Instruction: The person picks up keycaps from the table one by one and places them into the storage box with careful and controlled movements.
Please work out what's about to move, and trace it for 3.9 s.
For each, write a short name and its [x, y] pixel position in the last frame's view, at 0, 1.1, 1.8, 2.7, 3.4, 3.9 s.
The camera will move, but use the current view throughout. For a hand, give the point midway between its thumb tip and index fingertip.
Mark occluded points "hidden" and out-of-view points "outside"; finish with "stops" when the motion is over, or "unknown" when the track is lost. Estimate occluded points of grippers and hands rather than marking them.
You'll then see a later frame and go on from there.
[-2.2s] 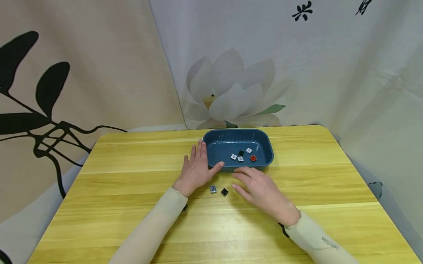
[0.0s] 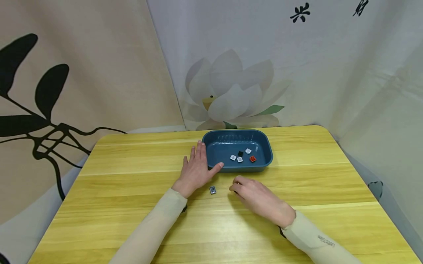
black keycap: hidden [251, 153] [247, 149] [243, 156] stops
right hand: [229, 192] [243, 155] [239, 151] [246, 145] [260, 153] unknown

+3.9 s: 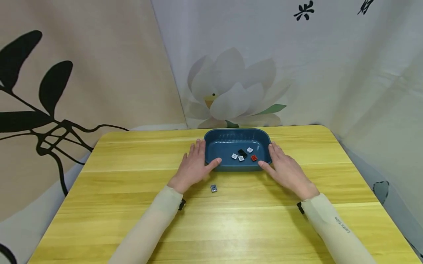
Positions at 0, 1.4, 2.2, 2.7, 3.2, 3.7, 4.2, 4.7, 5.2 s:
black keycap: hidden [184, 177] [184, 177] [188, 167] [202, 155] [216, 151] [223, 151] [224, 153] [224, 155]
left hand: [208, 149] [182, 172] [182, 178] [187, 168] [202, 157] [217, 153] [223, 152] [223, 153] [219, 146]

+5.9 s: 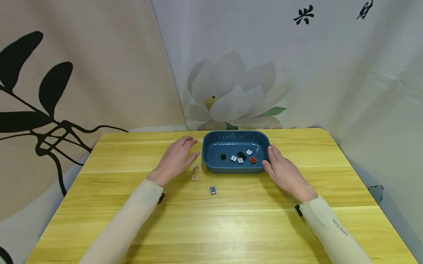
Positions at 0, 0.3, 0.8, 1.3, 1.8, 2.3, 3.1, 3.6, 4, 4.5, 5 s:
beige keycap: [196, 169] [196, 169] hidden hidden [196, 168] [192, 164] [202, 156] [219, 155] [224, 159] [225, 161] [226, 164]
left hand: [194, 147] [191, 152] [194, 164] [199, 169] [195, 169] [192, 165] [203, 156] [219, 156] [223, 159] [224, 159] [214, 152]

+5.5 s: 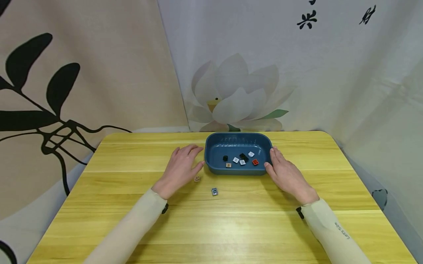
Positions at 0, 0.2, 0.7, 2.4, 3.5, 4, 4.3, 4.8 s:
left hand: [199, 155] [197, 160] [198, 172] [196, 176] [219, 159] [220, 157] [220, 158] [226, 159]

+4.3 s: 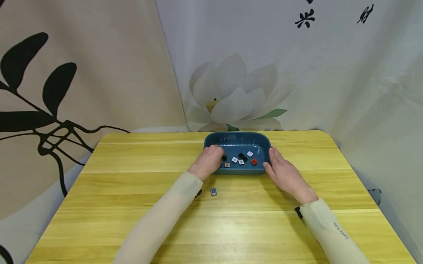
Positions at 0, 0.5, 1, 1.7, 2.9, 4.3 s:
blue-gray keycap: [213, 191] [213, 191] hidden hidden [215, 182] hidden
left hand: [219, 158] [224, 158] [231, 175] [219, 199] [213, 188] unknown

